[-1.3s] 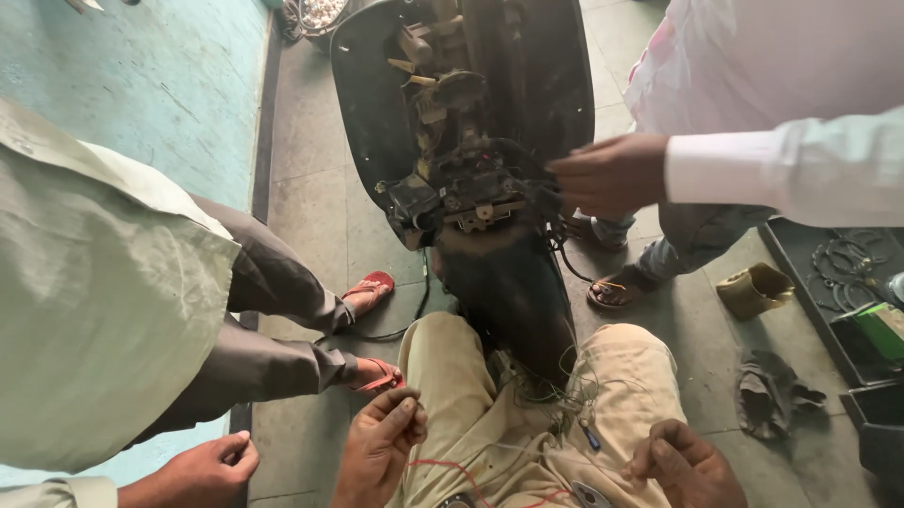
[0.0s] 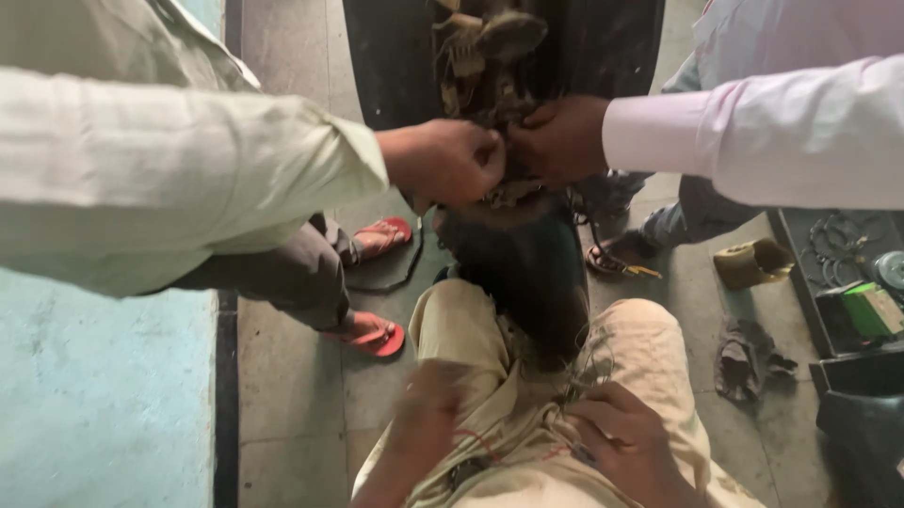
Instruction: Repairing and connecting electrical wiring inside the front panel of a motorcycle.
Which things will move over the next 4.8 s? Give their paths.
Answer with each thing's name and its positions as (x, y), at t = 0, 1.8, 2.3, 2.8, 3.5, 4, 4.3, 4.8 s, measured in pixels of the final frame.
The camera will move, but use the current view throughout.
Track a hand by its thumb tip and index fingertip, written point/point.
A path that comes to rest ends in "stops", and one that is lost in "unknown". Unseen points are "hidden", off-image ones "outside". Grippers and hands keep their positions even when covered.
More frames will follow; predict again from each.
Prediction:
tangled bundle of thin wire: (582, 375) (582, 375) (582, 375) (582, 375) (582, 375) (556, 341) (567, 336) (586, 343)
right hand: (581, 419)/(576, 406) outside outside outside/(525, 455) (580, 416)/(573, 402) (561, 373)/(565, 344) (572, 367)/(577, 360) (616, 381)/(613, 366)

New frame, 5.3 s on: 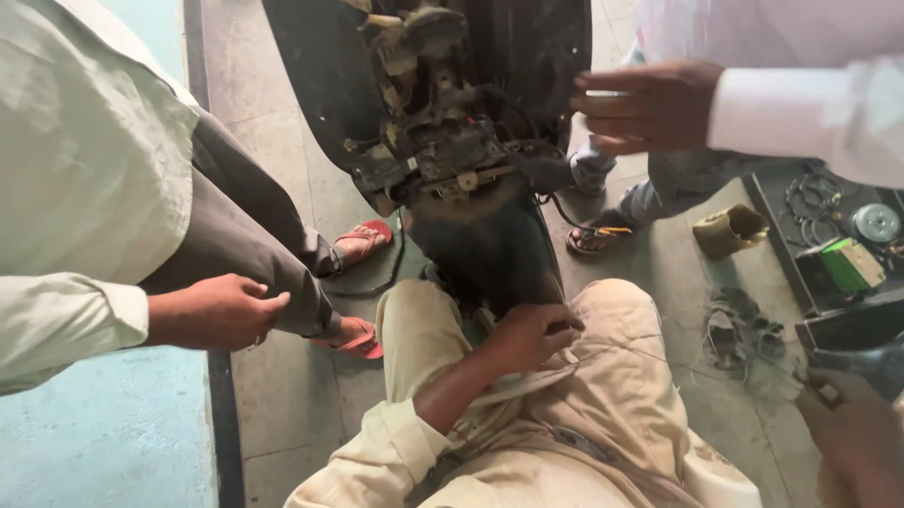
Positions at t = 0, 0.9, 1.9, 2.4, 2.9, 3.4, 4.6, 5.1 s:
black wiring harness with white connector: (487, 102) (487, 102) (459, 154) (450, 155) (451, 153) (450, 153) (453, 154) (458, 147)
left hand: (577, 336)/(576, 327) (484, 173)/(490, 169) (457, 155)/(464, 157) (455, 176)/(462, 163) (450, 170)/(470, 175) (441, 170)/(465, 164) (451, 174)/(471, 164) (455, 188)/(464, 156)
right hand: (791, 396)/(809, 378) (626, 274)/(629, 254) (483, 176)/(469, 168) (477, 178)/(458, 157) (467, 168)/(460, 150) (472, 185)/(457, 150) (480, 162)/(466, 143) (457, 172)/(452, 145)

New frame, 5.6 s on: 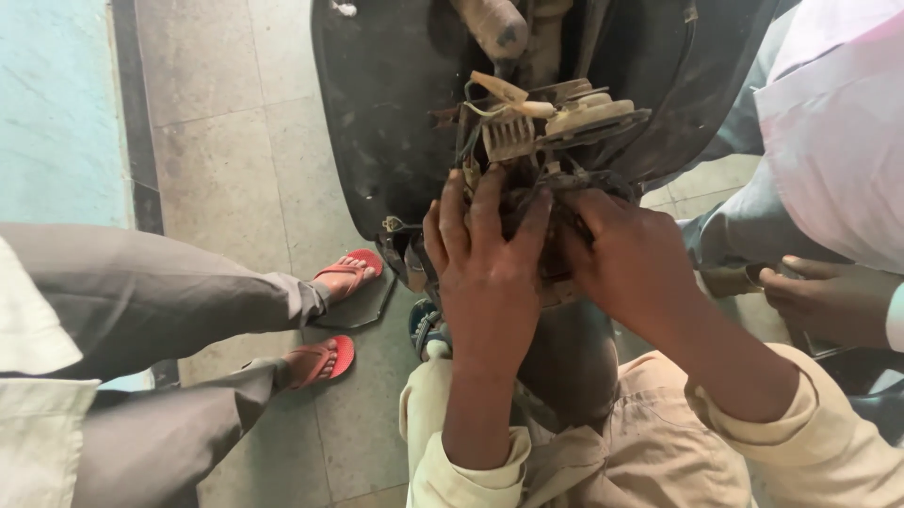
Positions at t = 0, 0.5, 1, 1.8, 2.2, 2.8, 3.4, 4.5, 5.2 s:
orange and grey hacksaw blade: hidden hidden hidden hidden hidden (456, 419) (456, 419) (456, 419) (474, 451)
black wiring harness with white connector: (559, 190) (559, 199) (552, 213) (558, 221) (553, 226) (580, 224) (559, 222) (564, 218) (581, 227)
left hand: (530, 230)/(537, 201) (515, 224)/(532, 192) (520, 220)/(529, 189) (520, 221)/(530, 189) (524, 226)/(531, 192) (536, 228)/(523, 218) (557, 229)/(546, 227) (545, 225)/(530, 216) (545, 233)/(549, 217)
right hand: (563, 237)/(569, 208) (587, 212)/(569, 216) (596, 145)/(550, 150) (591, 240)/(551, 190) (567, 245)/(556, 220) (613, 248)/(573, 237) (581, 244)/(569, 239) (593, 257)/(580, 232) (509, 420)/(485, 382)

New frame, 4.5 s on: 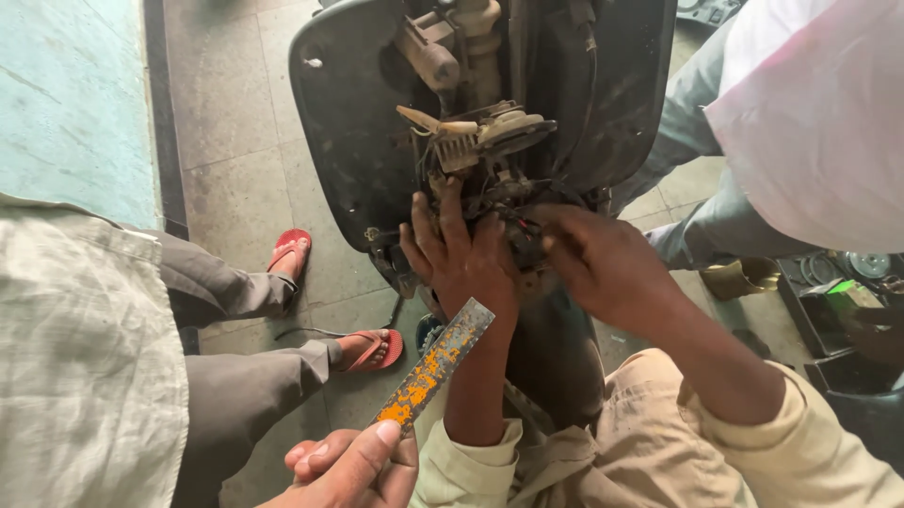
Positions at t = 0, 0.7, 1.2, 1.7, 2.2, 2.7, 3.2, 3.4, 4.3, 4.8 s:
orange and grey hacksaw blade: (431, 370) (437, 400) (535, 224) (546, 224) (544, 233) (595, 239) (603, 264) (633, 286) hidden hidden
black wiring harness with white connector: (520, 219) (534, 224) (521, 225) (509, 226) (513, 219) (561, 256) (549, 235) (548, 235) (562, 255) (548, 248)
left hand: (505, 226)/(492, 220) (505, 233)/(506, 218) (510, 238)/(505, 225) (489, 238)/(485, 224) (497, 241)/(494, 217) (520, 241)/(517, 233) (544, 238)/(548, 223) (542, 236)/(549, 229) (544, 237)/(553, 225) (536, 233)/(540, 217)
right hand: (547, 248)/(535, 229) (473, 383)/(449, 350) (541, 240)/(537, 202) (527, 240)/(524, 234) (535, 247)/(537, 225) (601, 270)/(588, 263) (607, 260)/(569, 204) (637, 253)/(594, 238) (584, 251)/(583, 260) (551, 234)/(545, 198)

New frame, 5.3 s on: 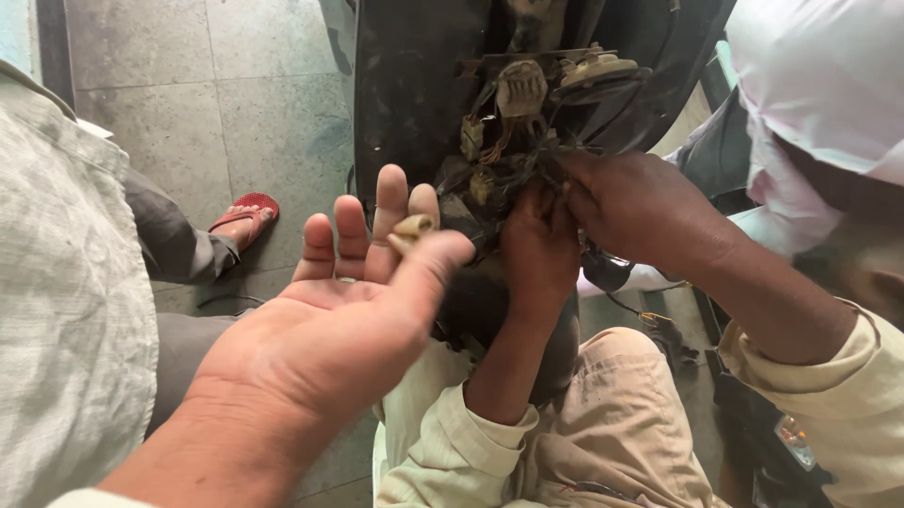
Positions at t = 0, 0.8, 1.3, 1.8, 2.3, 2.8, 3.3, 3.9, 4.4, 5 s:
black wiring harness with white connector: (554, 176) (548, 163) (562, 168) (557, 172) (549, 163) (565, 172) (568, 173) (572, 174) (577, 173) (582, 179)
left hand: (568, 189)/(567, 183) (582, 204)/(570, 178) (574, 199)/(578, 176) (571, 197)/(576, 188) (576, 195)/(573, 182) (570, 189)/(568, 179) (577, 187)/(570, 170) (586, 190)/(579, 174) (591, 193)/(578, 164) (591, 197)/(582, 172)
right hand: (570, 192)/(558, 161) (579, 203)/(579, 182) (599, 212)/(588, 176) (573, 188)/(566, 154) (581, 194)/(572, 163) (635, 203)/(625, 163) (590, 70)/(574, 77) (587, 189)/(587, 165) (595, 200)/(591, 177) (599, 200)/(595, 178)

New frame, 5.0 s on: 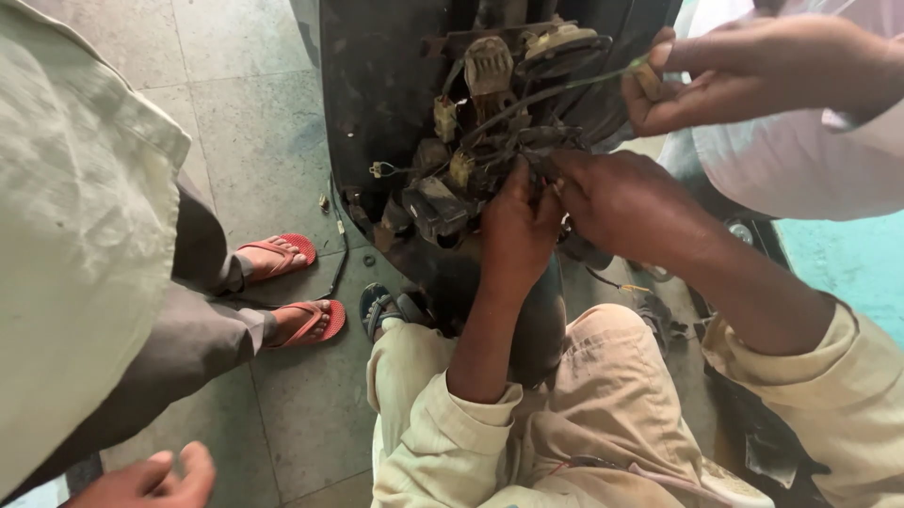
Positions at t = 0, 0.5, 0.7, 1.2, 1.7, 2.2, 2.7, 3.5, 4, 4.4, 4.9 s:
black wiring harness with white connector: (545, 169) (537, 158) (532, 157) (534, 162) (531, 166) (536, 162) (548, 168) (544, 171) (546, 177) (531, 164) (527, 176)
left hand: (555, 185)/(546, 163) (554, 187)/(547, 168) (550, 189)/(543, 167) (551, 186)/(541, 167) (551, 188)/(538, 162) (553, 189)/(545, 176) (559, 191)/(549, 162) (556, 189)/(537, 157) (550, 188)/(541, 152) (533, 192)/(535, 152) (531, 197)/(522, 156)
right hand: (562, 187)/(558, 167) (553, 172)/(553, 162) (552, 172)/(552, 162) (550, 171)/(546, 151) (547, 178)/(550, 168) (552, 181)/(551, 169) (562, 190)/(560, 173) (562, 195)/(559, 183) (571, 191)/(564, 174) (546, 182)/(544, 147) (555, 188)/(557, 166)

